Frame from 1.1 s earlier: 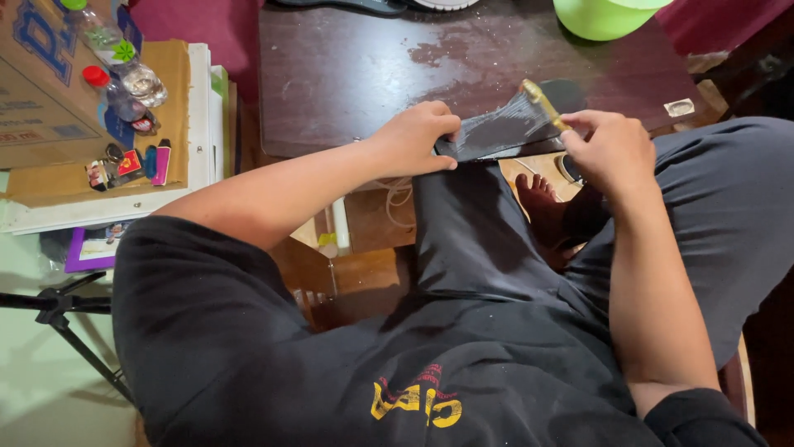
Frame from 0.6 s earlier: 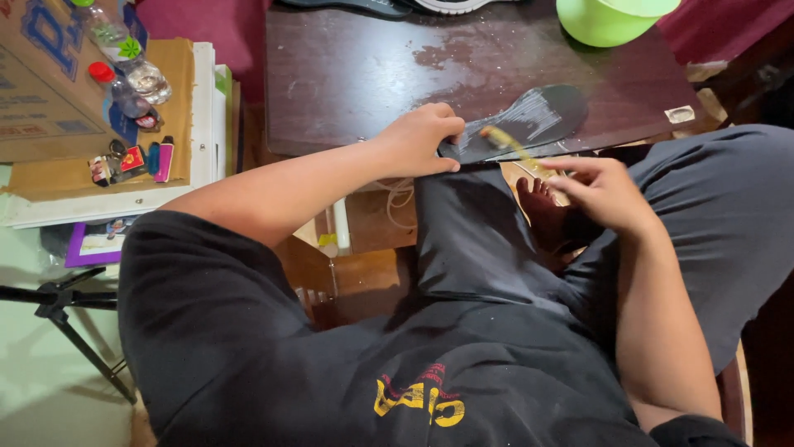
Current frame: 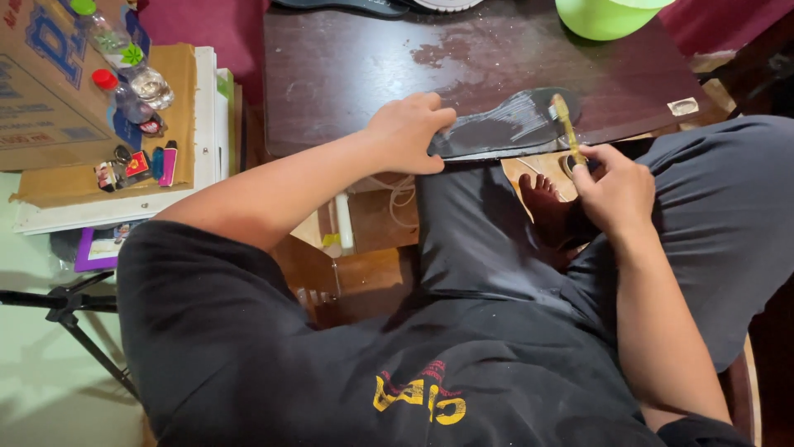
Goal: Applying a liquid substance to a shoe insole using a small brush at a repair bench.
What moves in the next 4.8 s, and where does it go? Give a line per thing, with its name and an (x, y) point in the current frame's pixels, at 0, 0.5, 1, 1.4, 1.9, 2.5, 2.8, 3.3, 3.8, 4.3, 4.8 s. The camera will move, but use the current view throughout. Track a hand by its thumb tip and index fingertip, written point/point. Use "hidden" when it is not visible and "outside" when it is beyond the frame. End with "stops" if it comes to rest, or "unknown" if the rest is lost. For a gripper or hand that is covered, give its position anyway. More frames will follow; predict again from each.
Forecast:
dark gray shoe insole: (504, 128) (506, 125) (505, 123) (505, 126) (504, 124) (489, 125) (466, 139) (440, 124) (457, 143) (465, 140) (464, 138)
yellow toothbrush: (569, 133) (560, 136) (539, 151) (550, 148) (546, 151) (544, 153) (542, 152) (542, 152) (489, 165) (519, 153) (510, 152)
left hand: (437, 162)/(442, 134) (432, 158)/(447, 132) (440, 163)/(446, 131) (441, 165)/(445, 130) (442, 167)/(445, 132) (442, 159)/(465, 140) (430, 155)/(470, 140) (443, 141)/(443, 118) (451, 159)/(458, 127) (451, 158)/(466, 130) (450, 158)/(458, 130)
right hand: (570, 171)/(570, 159) (569, 170)/(566, 157) (566, 184)/(556, 168) (567, 187)/(563, 171) (565, 190)/(559, 174) (565, 187)/(561, 172) (563, 188)/(558, 173) (559, 188)/(554, 170) (515, 200)/(509, 177) (549, 177)/(542, 158) (546, 177)/(538, 159)

